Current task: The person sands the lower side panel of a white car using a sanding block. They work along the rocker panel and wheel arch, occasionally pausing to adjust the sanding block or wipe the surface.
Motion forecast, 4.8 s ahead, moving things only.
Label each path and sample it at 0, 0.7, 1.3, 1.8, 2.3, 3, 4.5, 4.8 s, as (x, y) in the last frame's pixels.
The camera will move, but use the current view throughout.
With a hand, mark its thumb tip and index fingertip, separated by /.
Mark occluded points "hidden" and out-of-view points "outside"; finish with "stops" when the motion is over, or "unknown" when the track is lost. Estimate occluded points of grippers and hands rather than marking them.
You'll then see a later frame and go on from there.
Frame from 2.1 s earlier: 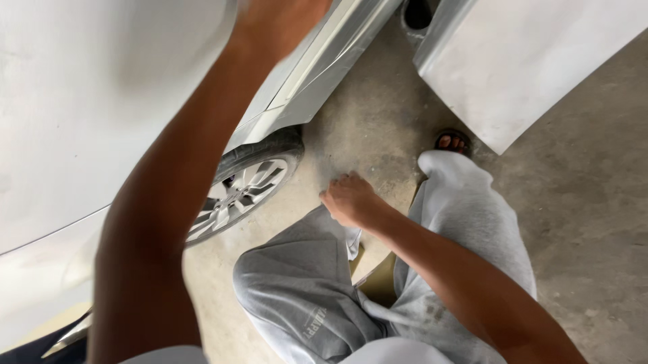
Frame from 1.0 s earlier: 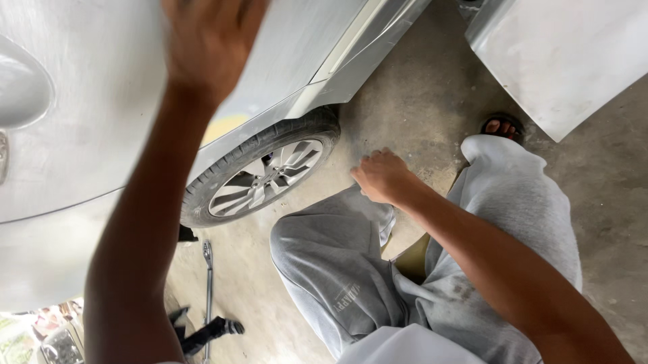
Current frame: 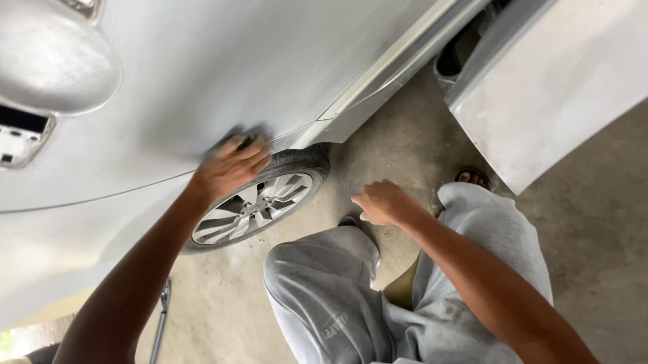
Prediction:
gray sandpaper-wrapped sanding block: (241, 140) (246, 105) (252, 69) (345, 172) (402, 143) (409, 27) (371, 58) (376, 69)
left hand: (235, 129)/(257, 123) (271, 151)/(289, 132) (255, 112)/(266, 89) (331, 169)/(341, 162) (382, 137)/(405, 131) (399, 189)/(394, 193) (372, 184)/(372, 191) (374, 188)/(373, 196)
right hand: (364, 221)/(368, 207) (373, 224)/(372, 212) (368, 215)/(367, 201) (355, 163)/(355, 154) (409, 146)/(411, 132) (394, 25)/(407, 32) (360, 58)/(374, 62) (366, 63)/(416, 30)

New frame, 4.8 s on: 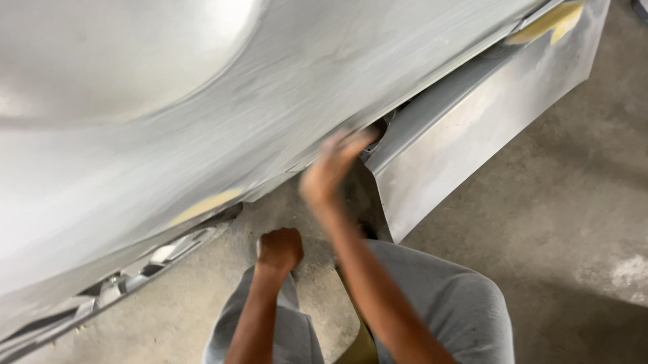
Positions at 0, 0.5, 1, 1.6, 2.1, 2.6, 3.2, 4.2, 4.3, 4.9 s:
gray sandpaper-wrapped sanding block: (345, 135) (305, 156) (305, 155) (403, 97) (420, 88) (423, 87) (340, 132) (388, 81) (304, 136) (451, 33)
left hand: (289, 243)/(287, 252) (276, 246)/(273, 246) (217, 227)/(200, 208) (230, 226)/(222, 236) (231, 229)/(226, 242) (239, 222)/(227, 194) (240, 212)/(232, 191) (264, 208)/(268, 206) (258, 213)/(259, 211) (267, 197)/(262, 199)
right hand: (343, 128)/(384, 114) (302, 161)/(345, 141) (315, 152)/(353, 131) (407, 96)/(427, 92) (419, 94)/(430, 90) (435, 96)/(431, 84) (334, 129)/(377, 113) (369, 100)/(429, 76) (295, 149)/(354, 112) (434, 57)/(508, 21)

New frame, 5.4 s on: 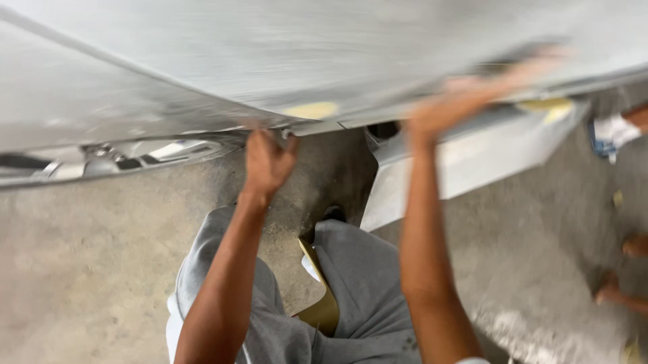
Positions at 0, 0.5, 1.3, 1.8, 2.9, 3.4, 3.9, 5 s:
gray sandpaper-wrapped sanding block: (498, 69) (515, 76) (334, 125) (317, 127) (383, 193) (368, 169) (406, 71) (355, 195)
left hand: (290, 138)/(285, 134) (291, 138)/(282, 120) (261, 152)/(259, 133) (261, 153)/(260, 140) (395, 189)/(378, 175) (390, 182)/(386, 169) (396, 96)/(408, 94) (344, 183)/(344, 184)
right hand: (498, 80)/(569, 67) (507, 96)/(551, 88) (339, 123)/(387, 112) (302, 121)/(343, 111) (392, 186)/(377, 179) (350, 192)/(349, 186) (326, 217)/(327, 203) (368, 208)/(355, 185)

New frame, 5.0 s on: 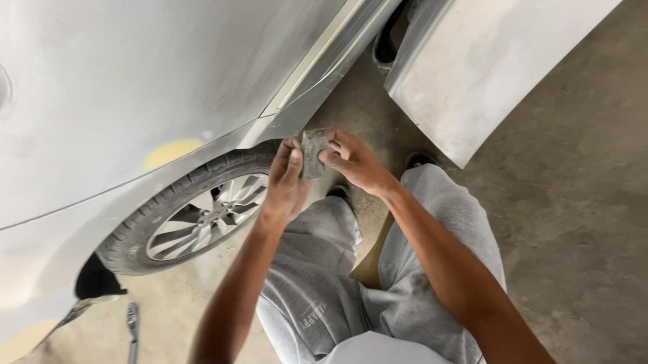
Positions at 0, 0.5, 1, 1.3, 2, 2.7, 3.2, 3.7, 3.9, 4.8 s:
gray sandpaper-wrapped sanding block: (315, 154) (338, 169) (323, 134) (272, 108) (350, 20) (279, 29) outside outside outside hidden
left hand: (294, 152)/(304, 150) (329, 161)/(347, 163) outside outside outside outside (50, 27)/outside outside outside outside
right hand: (323, 159)/(314, 144) (343, 173)/(349, 169) (320, 128)/(325, 135) (276, 95)/(290, 93) (329, 31)/(344, 25) outside outside outside outside unknown

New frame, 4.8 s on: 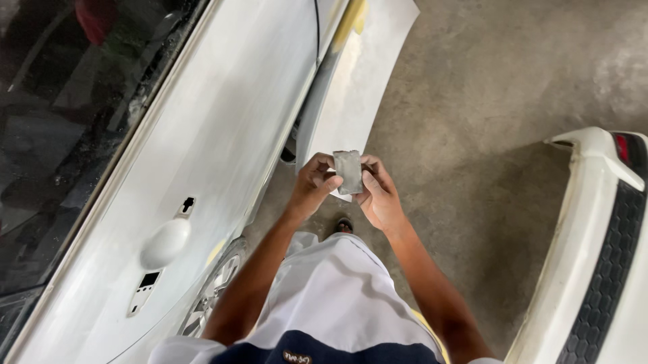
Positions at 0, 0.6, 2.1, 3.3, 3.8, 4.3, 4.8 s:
gray sandpaper-wrapped sanding block: (347, 172) (341, 212) (367, 219) (367, 214) (376, 218) (369, 191) (321, 129)
left hand: (338, 181)/(336, 169) (341, 218)/(333, 209) (361, 225)/(359, 200) (356, 220)/(353, 207) (371, 228)/(359, 213) (317, 187)/(315, 171) (201, 79)/(204, 58)
right hand: (365, 171)/(360, 162) (331, 238)/(345, 189) (382, 218)/(369, 203) (383, 218)/(356, 202) (393, 224)/(364, 205) (379, 199)/(372, 182) (312, 118)/(323, 112)

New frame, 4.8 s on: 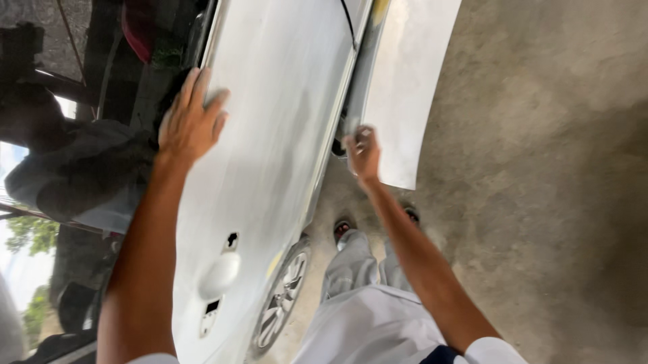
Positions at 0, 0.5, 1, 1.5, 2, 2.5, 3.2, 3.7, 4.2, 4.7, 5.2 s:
gray sandpaper-wrapped sanding block: (356, 135) (298, 166) (290, 173) (266, 188) (264, 180) (262, 194) outside (322, 16) (285, 111) (308, 40) (333, 0)
left hand: (224, 112)/(223, 90) (223, 127)/(221, 109) (222, 131)/(218, 114) (220, 134)/(216, 116) (226, 133)/(223, 113) (227, 131)/(227, 112) (227, 142)/(228, 122) stops
right hand: (344, 125)/(356, 116) (289, 161)/(302, 156) (277, 169)/(286, 160) (270, 166)/(269, 157) (259, 167)/(274, 144) (257, 189)/(263, 176) (316, 15)/outside (317, 20)/outside (285, 99)/(289, 87) (303, 75)/(307, 67) (314, 44)/(321, 24)

